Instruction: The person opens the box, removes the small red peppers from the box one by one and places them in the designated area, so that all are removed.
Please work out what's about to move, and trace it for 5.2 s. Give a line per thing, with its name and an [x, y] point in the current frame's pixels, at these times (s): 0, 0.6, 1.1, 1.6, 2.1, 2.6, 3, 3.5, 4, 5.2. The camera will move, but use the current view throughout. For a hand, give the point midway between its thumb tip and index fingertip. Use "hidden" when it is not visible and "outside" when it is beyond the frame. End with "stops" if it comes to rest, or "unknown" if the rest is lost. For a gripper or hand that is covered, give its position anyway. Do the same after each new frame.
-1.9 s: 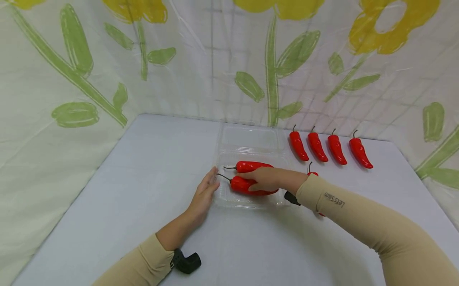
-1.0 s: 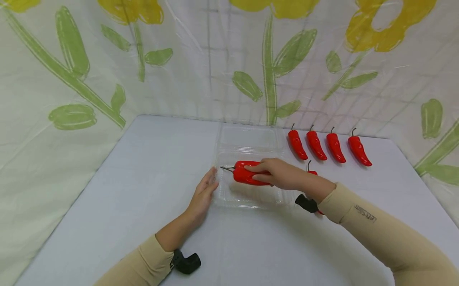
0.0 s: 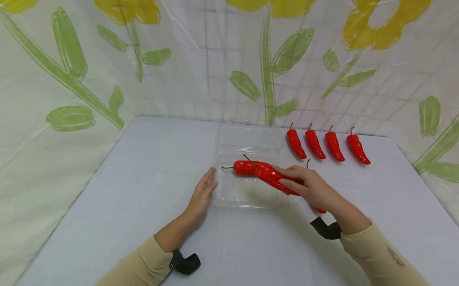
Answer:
red chili pepper: [277, 180] [294, 180] [307, 183] [320, 179] [335, 176] [336, 183] [335, 187] [335, 189] stops
right hand: [274, 176] [292, 178] [306, 177] [319, 172] [335, 169] [336, 175] [336, 181] [335, 186] [335, 188] [331, 188]

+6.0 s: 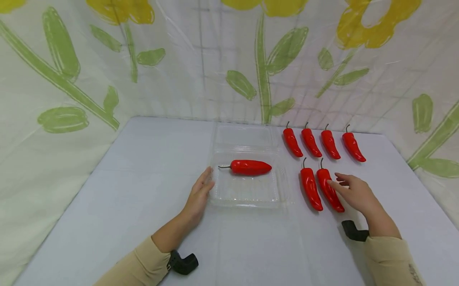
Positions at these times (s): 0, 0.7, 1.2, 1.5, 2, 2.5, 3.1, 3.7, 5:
red chili pepper: [250, 168] [250, 168] [250, 168] [250, 168] [250, 167] [250, 169] [248, 172] [248, 170] [281, 154]
right hand: [328, 179] [300, 152] [273, 149] [259, 153] [248, 161] [247, 166] [245, 174] [243, 171] [278, 156]

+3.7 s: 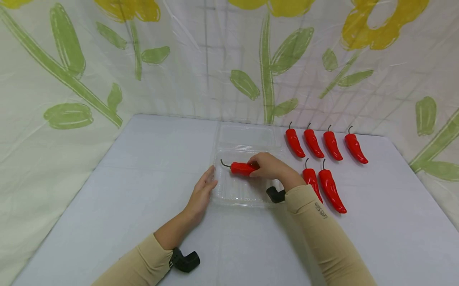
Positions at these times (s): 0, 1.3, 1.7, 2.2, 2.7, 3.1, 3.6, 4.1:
red chili pepper: [251, 170] [284, 155] [306, 160] [336, 167] [356, 175] [357, 180] [353, 185] [350, 185]
right hand: [246, 171] [281, 156] [305, 161] [333, 168] [354, 176] [355, 182] [352, 187] [346, 189]

